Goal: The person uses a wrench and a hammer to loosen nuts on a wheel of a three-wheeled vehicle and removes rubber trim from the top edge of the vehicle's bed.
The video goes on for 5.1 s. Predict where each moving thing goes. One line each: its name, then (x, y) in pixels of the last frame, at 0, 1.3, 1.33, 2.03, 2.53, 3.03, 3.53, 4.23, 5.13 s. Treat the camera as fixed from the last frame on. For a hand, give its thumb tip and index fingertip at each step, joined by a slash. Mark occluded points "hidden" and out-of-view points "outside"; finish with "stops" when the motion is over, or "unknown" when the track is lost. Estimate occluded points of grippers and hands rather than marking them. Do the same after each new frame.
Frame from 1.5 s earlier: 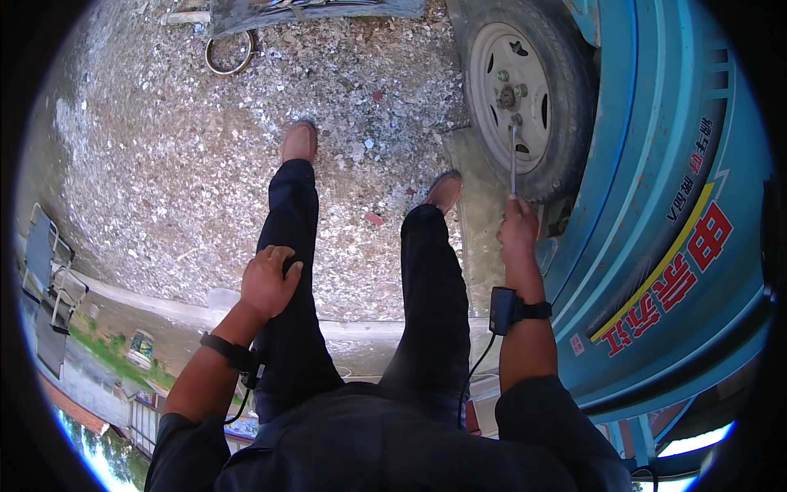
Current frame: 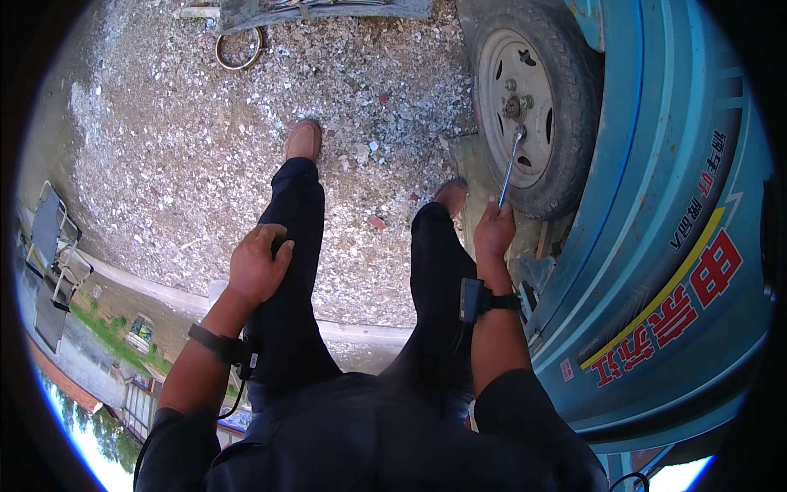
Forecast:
silver combination wrench: (508, 181) (527, 170) (527, 170) (509, 156) (516, 163) (519, 160) (511, 162) (507, 179) (527, 171)
left hand: (287, 248)/(280, 238) (282, 255)/(278, 246) (281, 255)/(278, 245) (281, 254)/(278, 245) (283, 253)/(279, 244) (281, 254)/(278, 245) (270, 230)/(265, 221) (283, 248)/(279, 240) (281, 251)/(277, 244)
right hand: (493, 203)/(495, 211) (517, 190)/(507, 195) (516, 190)/(506, 195) (498, 173)/(494, 173) (505, 185)/(507, 185) (507, 181)/(503, 184) (492, 162)/(491, 174) (502, 195)/(490, 203) (515, 206)/(524, 200)

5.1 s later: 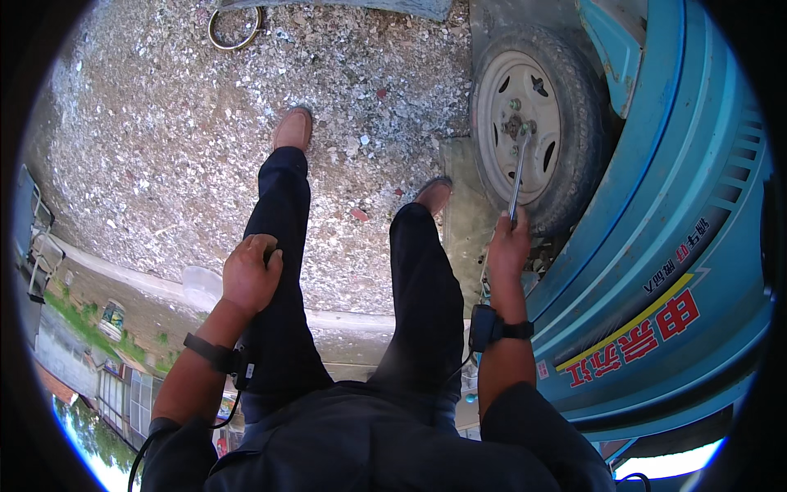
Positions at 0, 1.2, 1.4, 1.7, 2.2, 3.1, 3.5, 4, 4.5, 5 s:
silver combination wrench: (518, 183) (516, 181) (518, 181) (519, 184) (511, 179) (437, 308) (339, 272) (262, 301) (240, 304) (248, 315)
right hand: (503, 215)/(511, 209) (503, 202)/(500, 209) (503, 202)/(500, 210) (503, 204)/(503, 212) (492, 212)/(493, 213) (544, 312)/(517, 292) (464, 333)/(460, 314) (371, 378)/(391, 374) (319, 393)/(329, 393) (340, 378)/(343, 372)

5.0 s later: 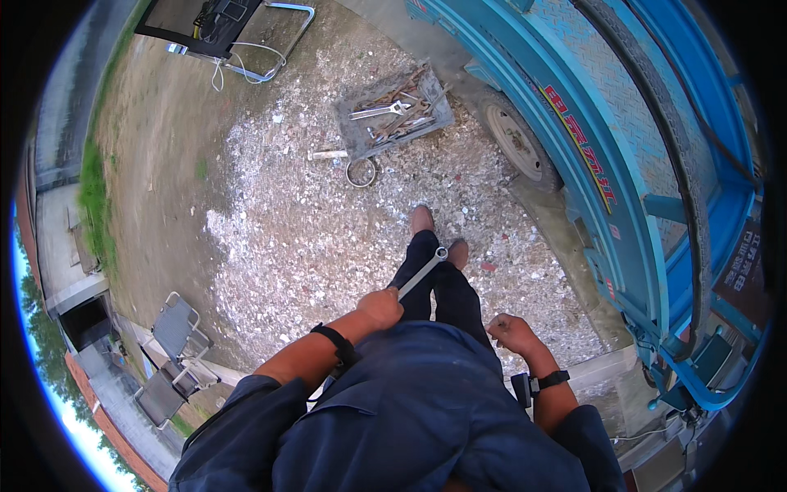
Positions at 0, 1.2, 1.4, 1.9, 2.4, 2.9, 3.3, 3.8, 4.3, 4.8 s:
silver combination wrench: (413, 282) (379, 282) (382, 277) (291, 241) (323, 175) (347, 137) (291, 97) (319, 40) outside outside
left hand: (395, 304)/(391, 299) (362, 308)/(357, 301) (361, 306)/(357, 297) (273, 270)/(278, 256) (228, 229)/(231, 219) (209, 181)/(214, 179) (190, 101)/(196, 100) (229, 37)/(234, 38) outside outside
right hand: (486, 328)/(491, 331) (487, 319)/(494, 314) (462, 314)/(468, 306) (283, 236)/(291, 237) (310, 164)/(320, 175) (336, 147)/(342, 159) (281, 104)/(286, 115) (303, 41)/(312, 58) outside/(328, 6) outside

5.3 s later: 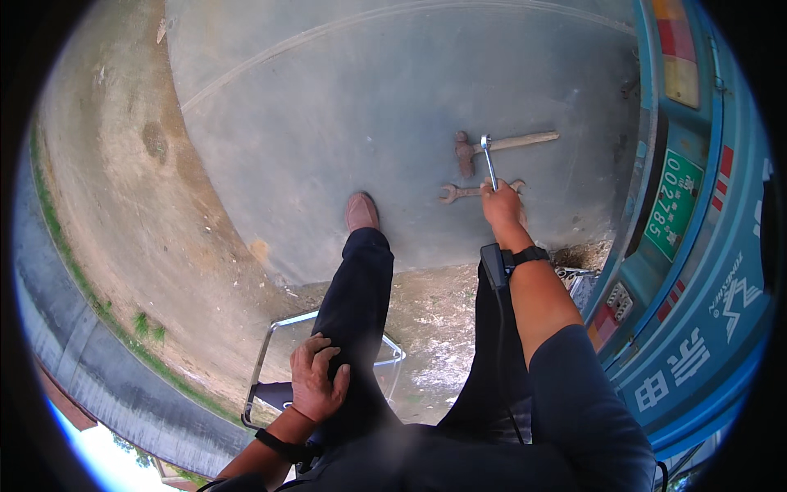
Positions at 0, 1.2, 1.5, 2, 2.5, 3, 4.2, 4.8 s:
silver combination wrench: (493, 176) (478, 350) outside outside (470, 456) hidden hidden hidden
wooden-handled hammer: (498, 145) (468, 403) outside outside (510, 438) (531, 425) (612, 396) (637, 416)
left hand: (343, 368)/(335, 350) (359, 369)/(345, 330) (406, 464)/(426, 443) (488, 479)/(492, 466) (483, 454)/(483, 439) (510, 443)/(507, 435) (596, 409)/(585, 404) (620, 429)/(617, 425)
right hand: (484, 185)/(489, 182) (461, 389)/(464, 371) outside outside (466, 465)/(459, 459) (470, 463)/(469, 460) (598, 428)/(594, 424) (641, 406)/(636, 404)

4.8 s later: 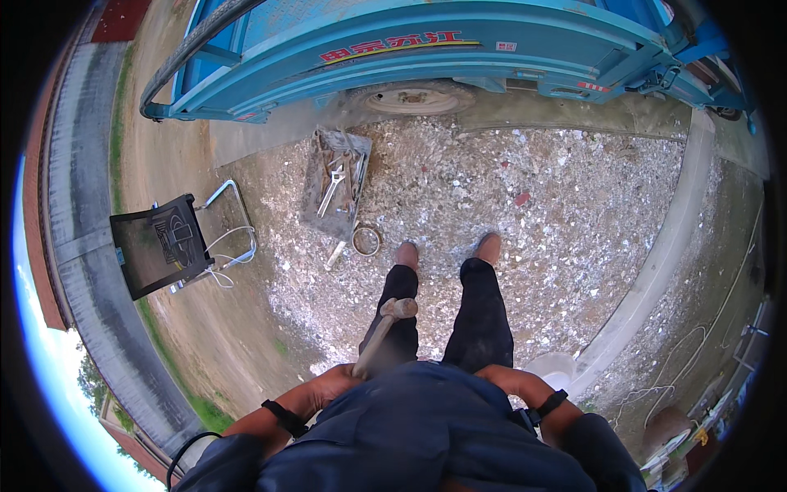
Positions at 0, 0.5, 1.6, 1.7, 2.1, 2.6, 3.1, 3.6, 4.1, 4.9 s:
silver combination wrench: hidden (472, 257) (414, 134) (411, 133) (390, 163) (395, 178) (391, 169) (412, 137) (412, 117) (407, 121)
wooden-handled hammer: (379, 333) (383, 299) (387, 160) (387, 160) (381, 166) (392, 159) (380, 157) (380, 156) (373, 162) (375, 164)
left hand: (372, 383)/(376, 378) (384, 339)/(379, 340) (405, 172)/(403, 175) (404, 171)/(402, 173) (399, 174)/(398, 177) (414, 169)/(412, 171) (401, 154)/(406, 155) (403, 153)/(402, 155) (393, 159)/(394, 161) (393, 162)/(394, 166)
right hand: (472, 391)/(469, 390) (489, 259)/(484, 251) (461, 137)/(454, 130) (459, 131)/(452, 124) (434, 134)/(428, 126) (402, 148)/(416, 155) (430, 183)/(431, 181) (463, 129)/(467, 127) (464, 97)/(469, 93) (461, 97)/(473, 91)

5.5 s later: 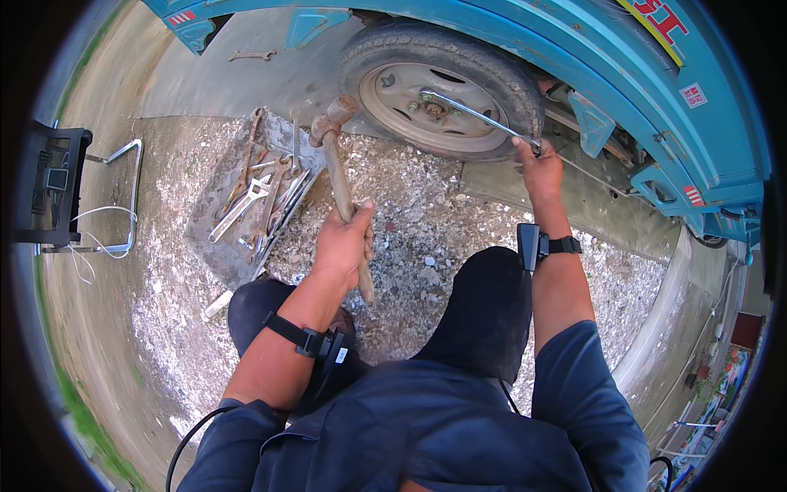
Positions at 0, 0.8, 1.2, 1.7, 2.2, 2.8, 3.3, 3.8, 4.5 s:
silver combination wrench: (480, 117) (497, 119) (509, 121) stops
wooden-handled hammer: (341, 184) (417, 179) (459, 172) (459, 153) (468, 154) (465, 164) (463, 158) (483, 163) (468, 172)
left hand: (372, 203)/(365, 218) (420, 227)/(404, 229) (450, 219)/(435, 210) (453, 203)/(440, 196) (459, 198)/(445, 193) (448, 203)/(436, 191) (447, 202)/(434, 188) (455, 198)/(443, 184) (436, 205)/(428, 194)
right hand: (514, 140)/(526, 143) (522, 124)/(545, 101) (526, 129)/(539, 116) (525, 133)/(535, 117) (523, 135)/(536, 117) (523, 144)/(538, 124) (523, 145)/(537, 126) (521, 147)/(537, 128) (518, 150)/(534, 130)

